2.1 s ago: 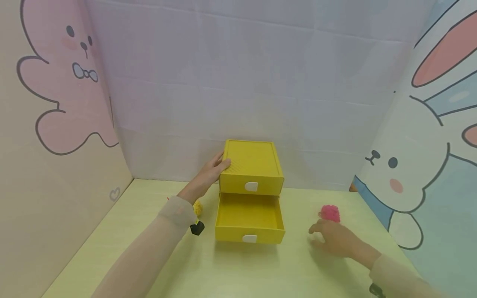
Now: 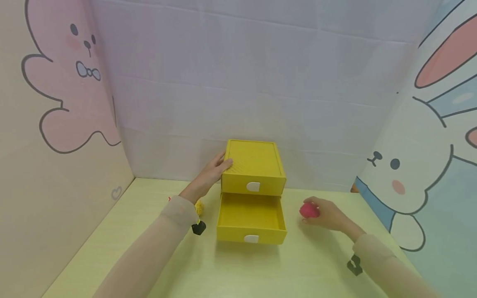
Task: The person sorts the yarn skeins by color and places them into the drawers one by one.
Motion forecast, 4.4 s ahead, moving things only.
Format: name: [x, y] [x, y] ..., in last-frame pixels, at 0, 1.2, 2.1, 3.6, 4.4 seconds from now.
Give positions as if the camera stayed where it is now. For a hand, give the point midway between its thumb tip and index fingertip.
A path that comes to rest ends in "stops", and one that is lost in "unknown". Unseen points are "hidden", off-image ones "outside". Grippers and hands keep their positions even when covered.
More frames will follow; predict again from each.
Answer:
magenta yarn skein: [310, 210] [263, 209] [239, 214] [236, 217] [236, 217]
right hand: [303, 213] [254, 212] [232, 215] [257, 171] [279, 154]

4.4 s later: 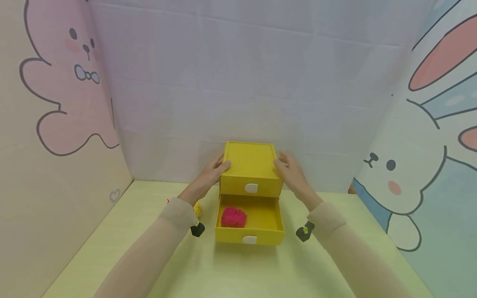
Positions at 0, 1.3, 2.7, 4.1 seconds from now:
red yarn skein: hidden hidden [182, 203] [192, 190]
left hand: [227, 156] [226, 155] [189, 196] [194, 192]

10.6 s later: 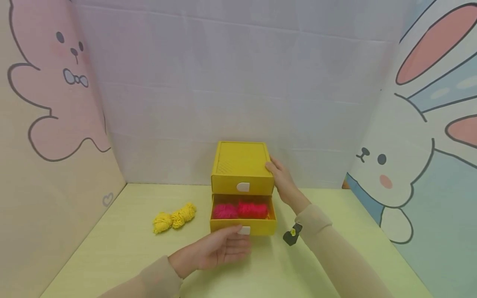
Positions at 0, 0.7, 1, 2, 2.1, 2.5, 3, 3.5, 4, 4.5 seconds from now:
yellow middle drawer: [243, 221] [242, 207] [243, 204] stops
left hand: [244, 233] [242, 212] [243, 208] [244, 206] [244, 207] [244, 212] [243, 221] stops

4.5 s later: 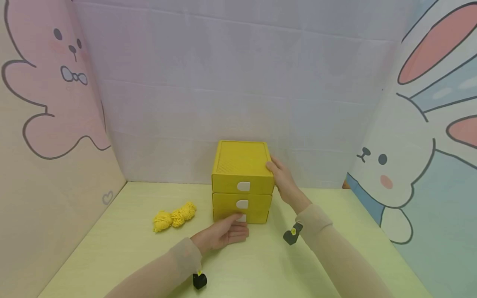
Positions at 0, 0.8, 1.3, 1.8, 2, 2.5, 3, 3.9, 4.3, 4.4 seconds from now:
yellow bottom drawer: [241, 217] [241, 221] [240, 226] [241, 231] [241, 232] stops
left hand: [243, 221] [243, 229] [243, 236] [243, 244] [243, 247] [243, 253] [240, 256] [202, 243] [192, 213] [191, 209]

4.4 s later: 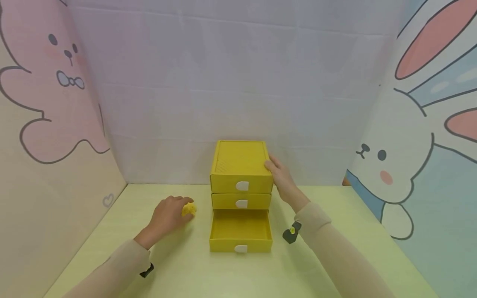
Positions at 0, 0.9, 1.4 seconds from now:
yellow yarn skein: [180, 215] [182, 215] [191, 215]
left hand: [191, 210] [192, 214] [200, 213]

